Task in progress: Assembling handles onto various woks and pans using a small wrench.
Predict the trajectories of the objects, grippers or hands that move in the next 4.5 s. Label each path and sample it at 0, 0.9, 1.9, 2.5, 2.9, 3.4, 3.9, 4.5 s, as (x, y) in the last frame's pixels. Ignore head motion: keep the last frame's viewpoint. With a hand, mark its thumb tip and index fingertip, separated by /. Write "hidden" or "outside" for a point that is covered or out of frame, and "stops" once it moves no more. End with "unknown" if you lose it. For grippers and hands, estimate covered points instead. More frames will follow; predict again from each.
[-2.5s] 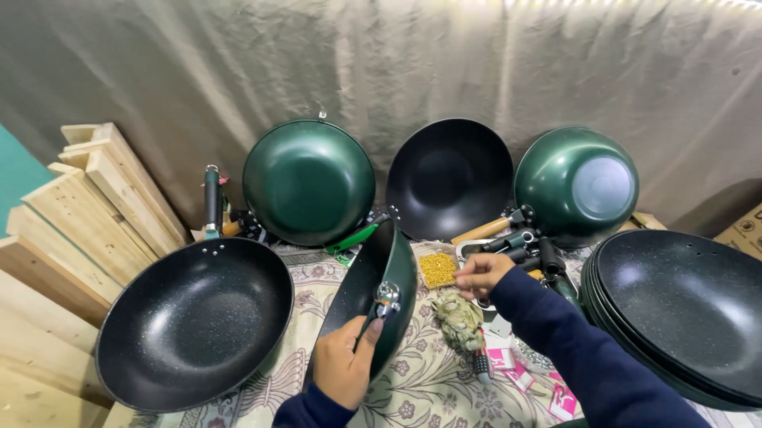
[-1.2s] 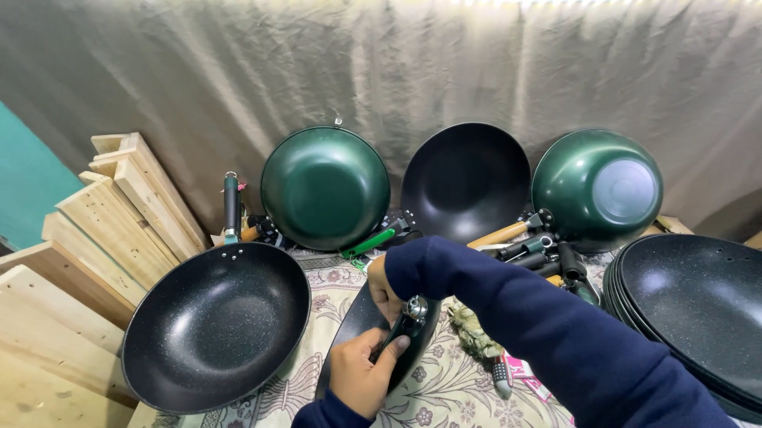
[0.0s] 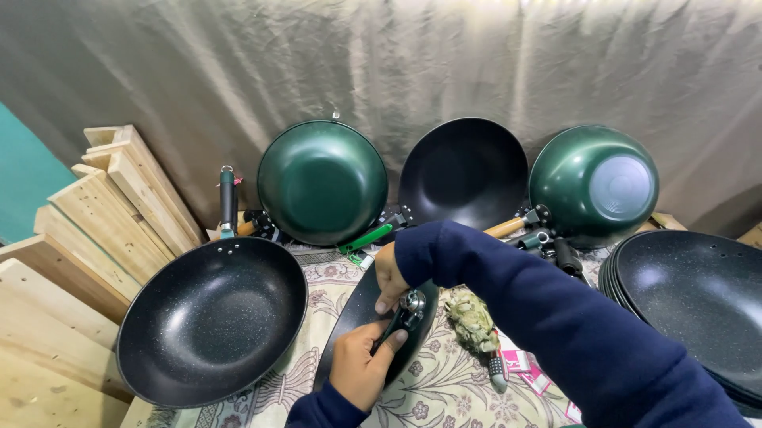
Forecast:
green wok with black interior and handle: (371, 327) (382, 293) (382, 293) (381, 293) (376, 291) stops
left hand: (401, 333)/(400, 333) (381, 317)/(380, 309) (378, 316)/(377, 306) (386, 320)/(384, 306) (388, 331)/(387, 309) (386, 332)/(386, 310) (388, 332)/(391, 316) (387, 333)/(388, 318)
right hand: (381, 314)/(407, 300) (541, 320)/(530, 319) (539, 343)/(546, 343) (469, 310)/(480, 311) (391, 309)/(400, 307) (385, 309)/(397, 305) (383, 312)/(400, 304) (389, 309)/(389, 299)

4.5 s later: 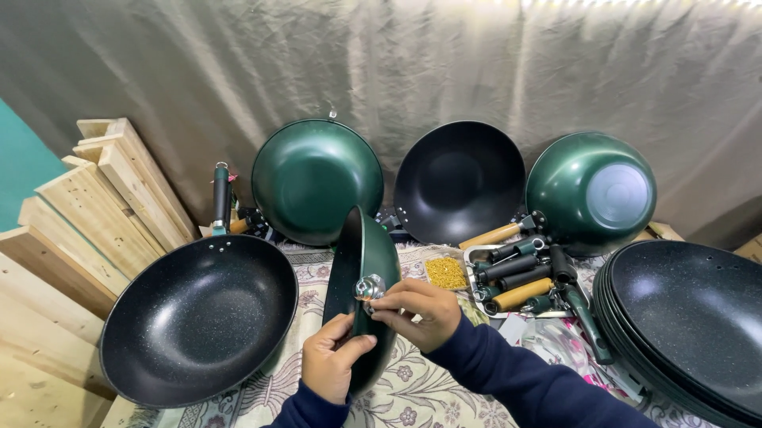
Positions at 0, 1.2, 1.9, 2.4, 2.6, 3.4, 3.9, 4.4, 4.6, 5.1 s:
left hand: (373, 338)/(375, 322) (370, 335)/(370, 314) (373, 340)/(375, 322) (377, 339)/(379, 317) (378, 341)/(372, 304) (377, 338)/(370, 305) (380, 342)/(377, 308) (377, 340)/(377, 316) (378, 340)/(378, 316) (387, 345)/(388, 320)
right hand: (374, 313)/(374, 304) (378, 321)/(371, 297) (381, 310)/(372, 305) (380, 314)/(380, 309) (380, 313)/(375, 307) (380, 315)/(380, 307) (396, 309)/(381, 309) (383, 314)/(383, 308) (381, 313)/(383, 309) (371, 332)/(398, 269)

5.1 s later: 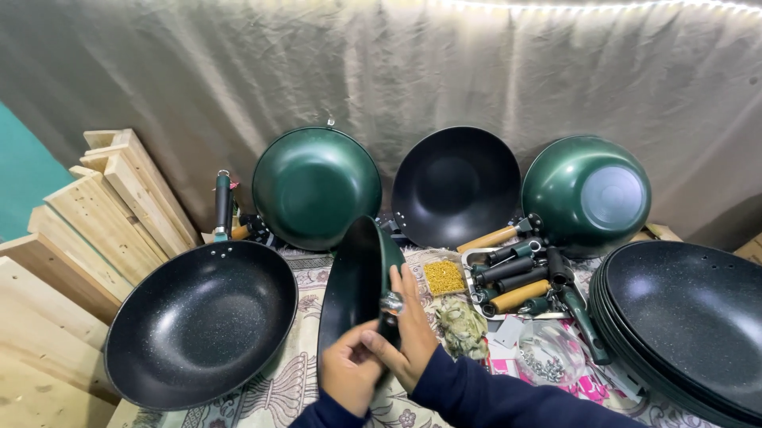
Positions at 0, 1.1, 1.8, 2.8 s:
green wok with black interior and handle: (362, 302) (398, 339) (384, 336) (382, 342)
left hand: (385, 347)/(385, 322) (318, 295)/(316, 280) (301, 314)/(299, 301) (478, 380)/(469, 348)
right hand: (367, 333)/(394, 272) (447, 279)/(413, 253) (466, 313)/(452, 288) (481, 322)/(482, 323)

